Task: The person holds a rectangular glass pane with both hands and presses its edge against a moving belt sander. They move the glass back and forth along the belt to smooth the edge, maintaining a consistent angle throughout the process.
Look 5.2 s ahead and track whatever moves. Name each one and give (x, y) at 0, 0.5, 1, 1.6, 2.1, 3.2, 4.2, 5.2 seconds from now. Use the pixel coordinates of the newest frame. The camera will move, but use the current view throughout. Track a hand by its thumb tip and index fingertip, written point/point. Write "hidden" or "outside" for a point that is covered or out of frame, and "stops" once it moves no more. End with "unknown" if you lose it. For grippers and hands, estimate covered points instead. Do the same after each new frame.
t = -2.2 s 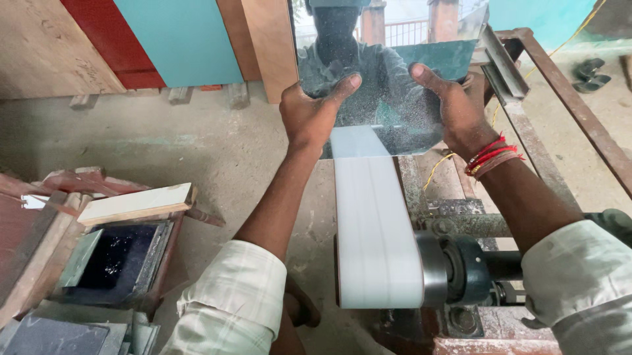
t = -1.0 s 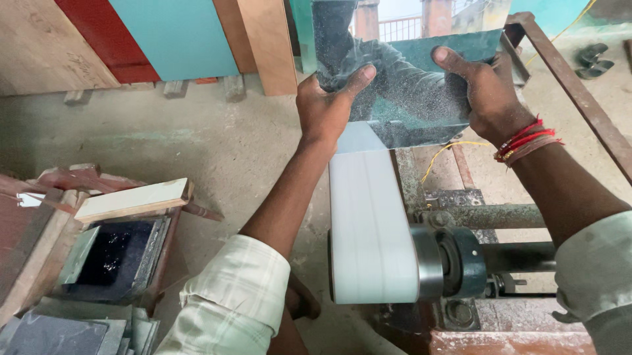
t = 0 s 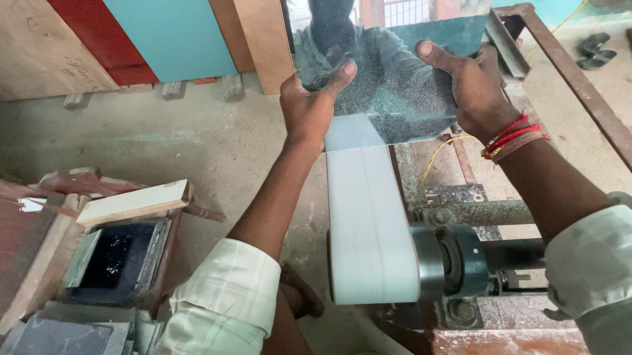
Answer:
reflective glass pane with clipped corners: (385, 51) (351, 41) (326, 43) (323, 47) (347, 41) (404, 42) (387, 40) (334, 47)
left hand: (353, 69)/(335, 65) (320, 67)/(308, 66) (301, 68)/(277, 67) (297, 69)/(272, 68) (318, 66)/(304, 64) (366, 66)/(354, 61) (349, 67)/(336, 58) (308, 76)/(291, 68)
right hand: (423, 53)/(421, 50) (389, 53)/(393, 48) (369, 55)/(375, 54) (363, 55)/(370, 63) (385, 53)/(387, 56) (439, 51)/(439, 44) (427, 52)/(430, 42) (374, 56)/(376, 59)

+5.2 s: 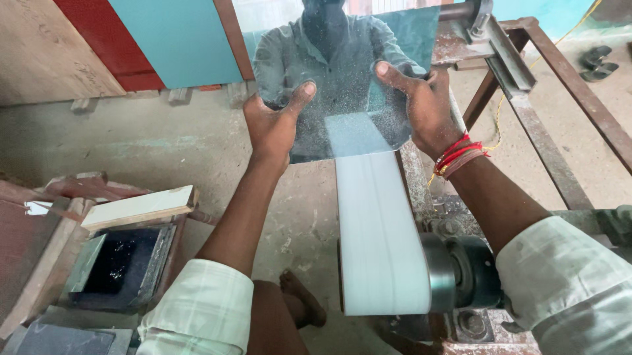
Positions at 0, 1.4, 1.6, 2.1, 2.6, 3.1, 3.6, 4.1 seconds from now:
reflective glass pane with clipped corners: (339, 61) (399, 60) (403, 59) (424, 56) (378, 62) (327, 67) (345, 64) (390, 60)
left hand: (313, 89)/(297, 81) (365, 80)/(354, 78) (366, 81)/(356, 78) (381, 79)/(371, 73) (344, 80)/(329, 81) (300, 87)/(278, 80) (315, 92)/(304, 85) (351, 87)/(342, 82)
right hand: (378, 70)/(379, 72) (441, 65)/(438, 61) (441, 62)/(445, 48) (460, 62)/(459, 60) (420, 67)/(420, 65) (370, 66)/(383, 71) (387, 71)/(391, 67) (430, 71)/(432, 66)

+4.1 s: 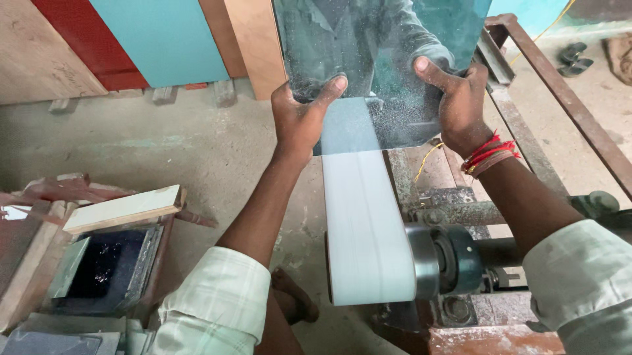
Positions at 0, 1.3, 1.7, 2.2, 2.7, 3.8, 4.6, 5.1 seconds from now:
reflective glass pane with clipped corners: (380, 54) (342, 57) (322, 59) (373, 57) (401, 59) (328, 67) (357, 54) (406, 53)
left hand: (341, 81)/(333, 77) (311, 89)/(296, 77) (292, 88)/(282, 82) (336, 86)/(327, 81) (359, 87)/(350, 79) (302, 96)/(289, 89) (320, 93)/(312, 92) (359, 94)/(352, 87)
right hand: (419, 65)/(421, 60) (384, 71)/(397, 80) (363, 70)/(372, 65) (413, 68)/(414, 63) (437, 72)/(444, 64) (373, 76)/(376, 78) (398, 73)/(401, 78) (446, 73)/(447, 68)

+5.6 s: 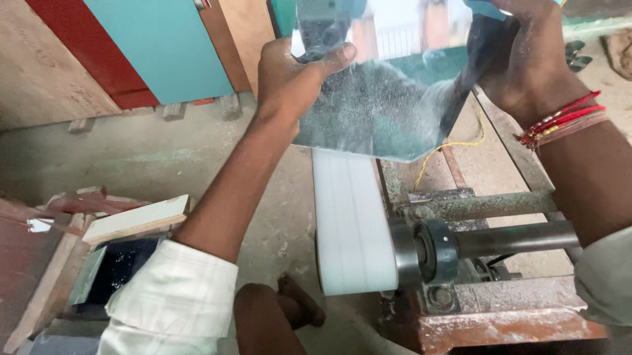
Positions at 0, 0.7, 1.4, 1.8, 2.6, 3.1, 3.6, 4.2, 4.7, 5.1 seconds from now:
reflective glass pane with clipped corners: (397, 47) (339, 52) (328, 11) (328, 23) (298, 28) (294, 35) (299, 37) (302, 35) (304, 37) (294, 38)
left hand: (351, 58)/(335, 54) (275, 83)/(284, 77) (244, 18)/(227, 9) outside (264, 74)/(274, 69) (276, 87)/(266, 82) (279, 87)/(277, 82) (277, 87)/(268, 83) (277, 90)/(280, 85) (267, 100)/(275, 89)
right hand: outside/(490, 15) (450, 33)/(424, 33) (499, 32)/(482, 37) (451, 11)/(442, 29) (402, 30)/(407, 37) (397, 37)/(382, 37) (402, 43)/(397, 77) (404, 54)/(386, 45) (398, 57)/(403, 33) (386, 55)/(404, 36)

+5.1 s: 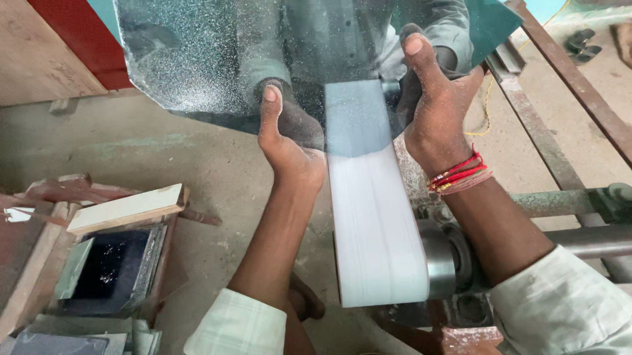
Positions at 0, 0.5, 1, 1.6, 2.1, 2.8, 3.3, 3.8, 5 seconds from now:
reflective glass pane with clipped corners: (306, 22) (298, 20) (291, 28) (289, 26) (313, 24) (340, 17) (363, 16) (390, 16) (342, 20)
left hand: (274, 93)/(282, 81) (265, 94)/(280, 86) (258, 112)/(273, 103) (259, 107)/(275, 100) (275, 88)/(281, 75) (305, 68)/(294, 60) (331, 57)/(296, 44) (366, 33)/(321, 43) (319, 60)/(308, 46)
right hand: (414, 44)/(433, 21) (407, 41)/(424, 49) (387, 25)/(410, 29) (398, 36)/(410, 30) (428, 28)/(433, 25) (463, 35)/(440, 40) (482, 49)/(448, 52) (486, 62)/(439, 47) (478, 37)/(455, 48)

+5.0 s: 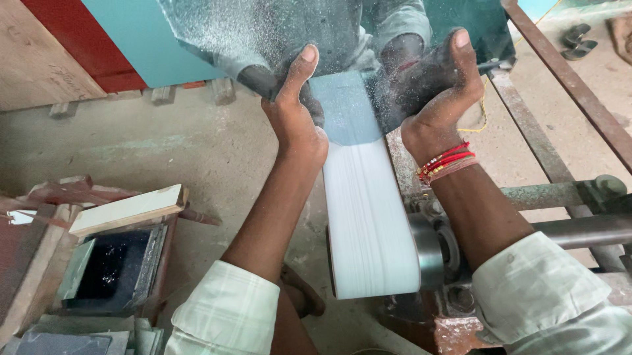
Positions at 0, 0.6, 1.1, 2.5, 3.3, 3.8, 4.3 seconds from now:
reflective glass pane with clipped corners: (336, 18) (329, 20) (327, 23) (265, 65) (266, 71) (262, 79) (261, 84)
left hand: (313, 56)/(304, 43) (303, 61)/(294, 49) (300, 66)/(295, 52) (237, 112)/(249, 97) (233, 127)/(247, 114) (237, 135)/(251, 120) (233, 139)/(249, 123)
right hand: (467, 33)/(446, 44) (459, 26)/(436, 37) (459, 30)/(434, 30) (365, 33)/(384, 36) (350, 37)/(378, 37) (338, 47)/(367, 27) (357, 51)/(388, 41)

